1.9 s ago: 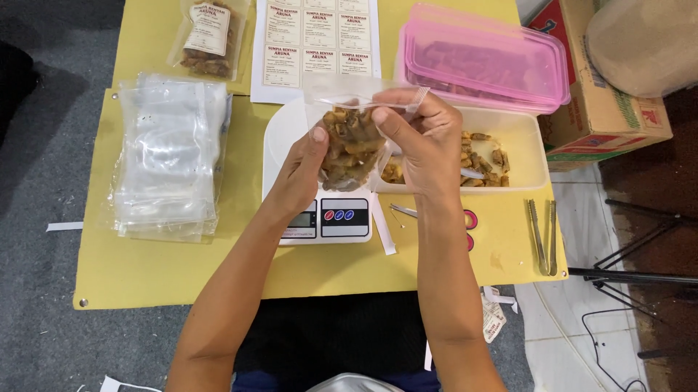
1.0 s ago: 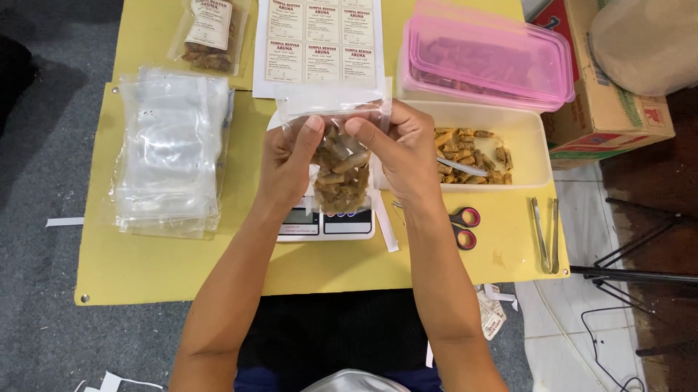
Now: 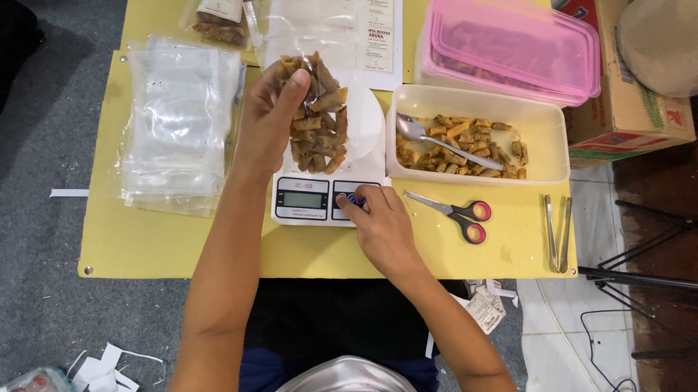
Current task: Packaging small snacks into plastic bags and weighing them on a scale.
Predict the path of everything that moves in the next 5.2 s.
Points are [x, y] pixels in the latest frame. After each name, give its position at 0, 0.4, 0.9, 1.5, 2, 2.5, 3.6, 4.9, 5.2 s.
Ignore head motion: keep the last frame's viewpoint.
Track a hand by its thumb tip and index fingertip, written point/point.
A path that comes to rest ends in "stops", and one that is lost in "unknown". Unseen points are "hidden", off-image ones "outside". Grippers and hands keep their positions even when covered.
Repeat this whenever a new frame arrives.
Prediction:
clear plastic bag of snacks: [316, 96] [314, 96] [317, 99] [338, 96] [344, 95] [331, 96] [327, 111] stops
left hand: [304, 74]/[314, 80] [303, 73]/[313, 77] [311, 76]/[322, 81] [329, 86]/[338, 63] [319, 111]/[333, 95] [294, 101]/[300, 91] [301, 113]/[303, 104] [304, 112]/[298, 103] [304, 110]/[297, 101]
right hand: [368, 208]/[341, 197] [370, 210]/[342, 197] [367, 147]/[382, 106] [367, 110]/[357, 92] [379, 117]/[368, 97] [365, 124]/[366, 116] [366, 126]/[362, 117] [363, 131]/[356, 121] [363, 134]/[358, 123]

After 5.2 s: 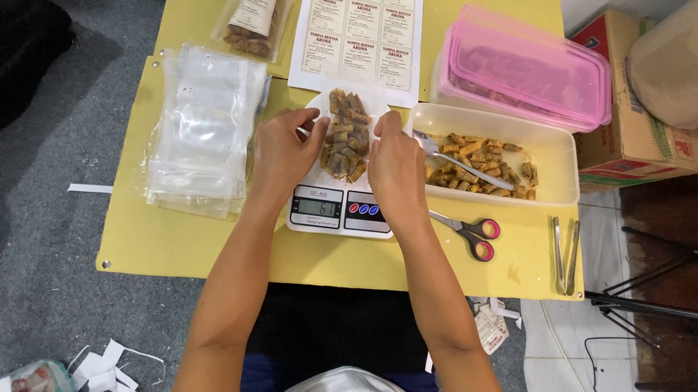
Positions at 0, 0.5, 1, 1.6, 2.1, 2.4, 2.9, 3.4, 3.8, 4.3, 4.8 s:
clear plastic bag of snacks: [348, 126] [349, 126] [349, 126] [349, 126] [349, 126] [349, 126] [349, 126] [348, 127] [348, 126] [356, 101] [348, 100]
left hand: [324, 122]/[318, 113] [320, 109]/[313, 104] [319, 110]/[318, 106] [321, 110]/[320, 107] [321, 110]/[310, 98] [321, 112]/[309, 109] [325, 114]/[314, 119] [325, 119]/[318, 127] [323, 121]/[319, 128] [319, 104]/[326, 114] [351, 137]/[345, 108]
right hand: [381, 148]/[377, 138] [387, 134]/[385, 132] [386, 133]/[384, 132] [384, 134]/[381, 133] [401, 126]/[401, 127] [383, 136]/[386, 128] [385, 138]/[385, 128] [379, 144]/[379, 130] [380, 144]/[379, 130] [391, 133]/[395, 131] [385, 137]/[391, 160]

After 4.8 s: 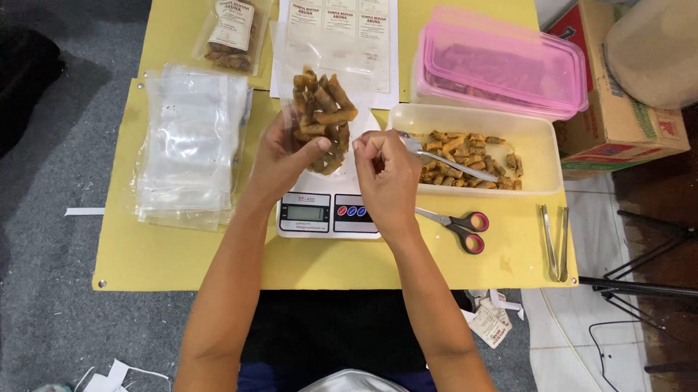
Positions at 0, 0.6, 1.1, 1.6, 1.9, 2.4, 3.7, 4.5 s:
clear plastic bag of snacks: [323, 107] [358, 138] [347, 154] [344, 159] [345, 163] [355, 153] [357, 154] [358, 157]
metal spoon: [443, 159] [443, 159] [443, 159] [443, 159] [443, 159] [443, 159] [475, 135] [450, 136]
left hand: [330, 142]/[322, 114] [350, 176]/[347, 153] [344, 151]/[349, 137] [335, 137]/[346, 137] [331, 136]/[346, 147] [352, 177]/[357, 154] [367, 175]/[361, 163] [363, 178]/[360, 168]
right hand: [362, 139]/[368, 161] [350, 131]/[359, 112] [341, 128]/[347, 120] [334, 139]/[342, 128] [338, 141]/[345, 130] [358, 129]/[364, 115] [526, 120]/[528, 115] [499, 110]/[492, 103]

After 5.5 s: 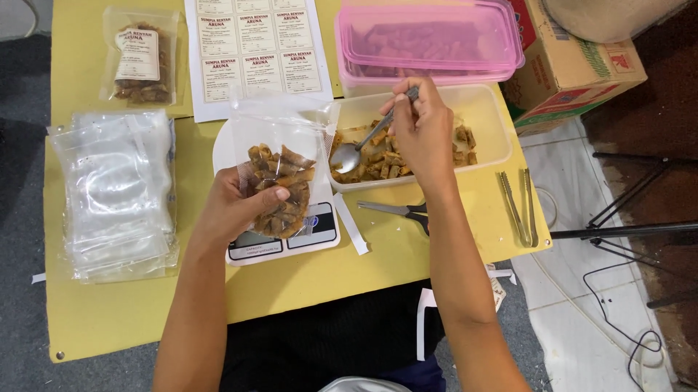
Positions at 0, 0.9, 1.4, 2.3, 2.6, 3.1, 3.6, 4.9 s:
clear plastic bag of snacks: [280, 174] [281, 176] [280, 174] [280, 175] [280, 175] [281, 175] [280, 176] [299, 199]
metal spoon: [371, 134] [398, 114] [403, 116] [380, 130] [395, 122] [441, 114] [425, 111] [418, 99]
small fried snack roll: hidden hidden hidden hidden hidden [380, 125] [375, 116] [356, 123]
left hand: [297, 192]/[289, 188] [286, 195]/[288, 182] [286, 193]/[289, 180] [293, 199]/[289, 183] [292, 198]/[288, 186] [288, 196]/[291, 181] [292, 197]/[289, 182] [293, 213]/[305, 201]
right hand: [404, 98]/[395, 93] [446, 79]/[437, 78] [453, 80]/[445, 79] [421, 92]/[414, 86] [444, 88]/[437, 81] [488, 72]/[486, 69] [485, 90]/[479, 79] [492, 52]/[487, 52]

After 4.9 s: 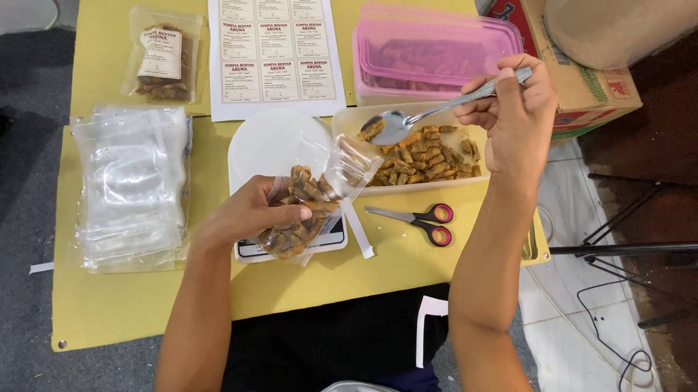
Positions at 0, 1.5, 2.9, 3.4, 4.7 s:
metal spoon: [434, 110] [419, 119] [468, 126] [494, 128] [457, 115]
small fried snack roll: [371, 131] [381, 142] [411, 344] stops
small fried snack roll: hidden hidden hidden [447, 131] [388, 129]
left hand: [309, 212]/[319, 202] [319, 212]/[313, 217] [309, 203]/[303, 209] [312, 205]/[317, 205] [320, 218]/[323, 207]
right hand: [507, 71]/[502, 70] [480, 72]/[471, 73] [524, 91]/[515, 94] [547, 97]/[539, 106] [533, 89]/[530, 82]

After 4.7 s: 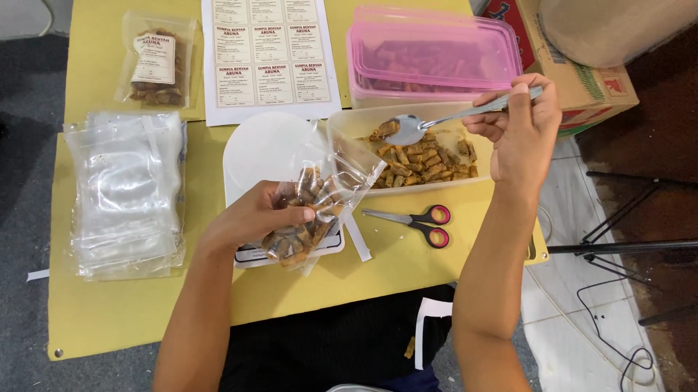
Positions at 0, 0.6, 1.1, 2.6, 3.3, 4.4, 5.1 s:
clear plastic bag of snacks: [317, 203] [318, 196] [308, 180] [301, 179] [296, 178] [263, 158] [255, 128]
metal spoon: [453, 115] [445, 117] [439, 123] [439, 119] [433, 155] [393, 167] [393, 167]
left hand: [316, 221]/[319, 210] [317, 209]/[318, 204] [310, 189]/[321, 172] [304, 182]/[314, 171] [298, 194]/[308, 176] [274, 182]/[265, 151] [231, 131]/[233, 116]
right hand: [527, 89]/[525, 81] [520, 88]/[516, 81] [506, 94]/[500, 88] [518, 87]/[514, 80] [442, 164]/[449, 165] [290, 174]/[298, 139] [292, 132]/[282, 117]

